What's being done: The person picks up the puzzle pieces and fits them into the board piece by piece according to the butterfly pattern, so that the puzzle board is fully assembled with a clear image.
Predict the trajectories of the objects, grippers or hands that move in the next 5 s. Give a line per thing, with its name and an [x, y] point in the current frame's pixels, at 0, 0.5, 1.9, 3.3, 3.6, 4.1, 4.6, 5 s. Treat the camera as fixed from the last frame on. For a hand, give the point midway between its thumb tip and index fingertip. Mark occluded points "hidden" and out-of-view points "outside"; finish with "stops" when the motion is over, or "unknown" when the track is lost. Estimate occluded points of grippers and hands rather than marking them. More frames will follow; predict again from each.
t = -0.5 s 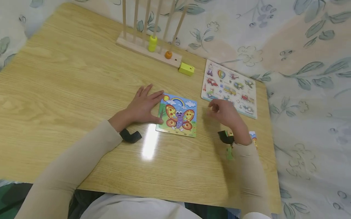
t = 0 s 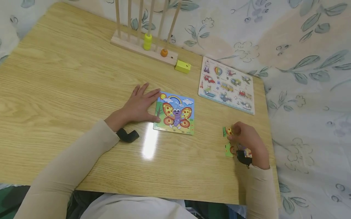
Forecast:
tree and yellow wing puzzle piece: [228, 131] [226, 126] [164, 109] stops
green grass corner puzzle piece: [229, 150] [229, 150] [229, 150] [229, 150] [230, 147] [195, 128] [164, 122] [162, 121]
right hand: [232, 133] [230, 128] [171, 106] [227, 140] [230, 147] [196, 124] [167, 117] [165, 117]

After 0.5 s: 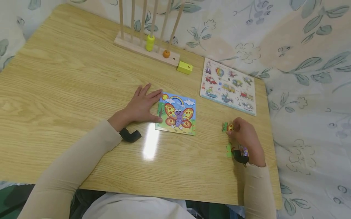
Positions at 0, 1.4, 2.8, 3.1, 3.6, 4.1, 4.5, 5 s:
tree and yellow wing puzzle piece: [227, 127] [166, 109] stops
green grass corner puzzle piece: [230, 151] [230, 151] [230, 151] [231, 147] [197, 128] [166, 122] stops
right hand: [231, 128] [173, 106] [229, 141] [231, 147] [197, 124] [169, 117] [167, 118] [171, 118]

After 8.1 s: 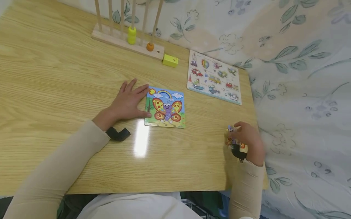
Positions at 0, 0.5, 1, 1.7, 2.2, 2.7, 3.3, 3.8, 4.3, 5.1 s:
purple butterfly face puzzle piece: [231, 130] [226, 124] [167, 107] stops
purple butterfly tail puzzle piece: [231, 142] [231, 142] [231, 142] [231, 142] [231, 142] [231, 142] [223, 128] [190, 114] [164, 116] [165, 118]
right hand: [232, 128] [227, 119] [172, 104] [169, 103] [221, 115] [231, 143] [224, 131] [192, 114] [163, 110] [184, 104]

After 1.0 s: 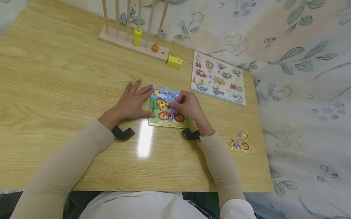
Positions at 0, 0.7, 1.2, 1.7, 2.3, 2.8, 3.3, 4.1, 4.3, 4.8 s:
purple butterfly tail puzzle piece: [235, 145] [235, 145] [235, 145] [235, 143] [226, 129] [194, 115] [168, 117] stops
right hand: [176, 104] [173, 103] [224, 116] [234, 145] [227, 132] [196, 115] [167, 110] [188, 105] [227, 109] [244, 133]

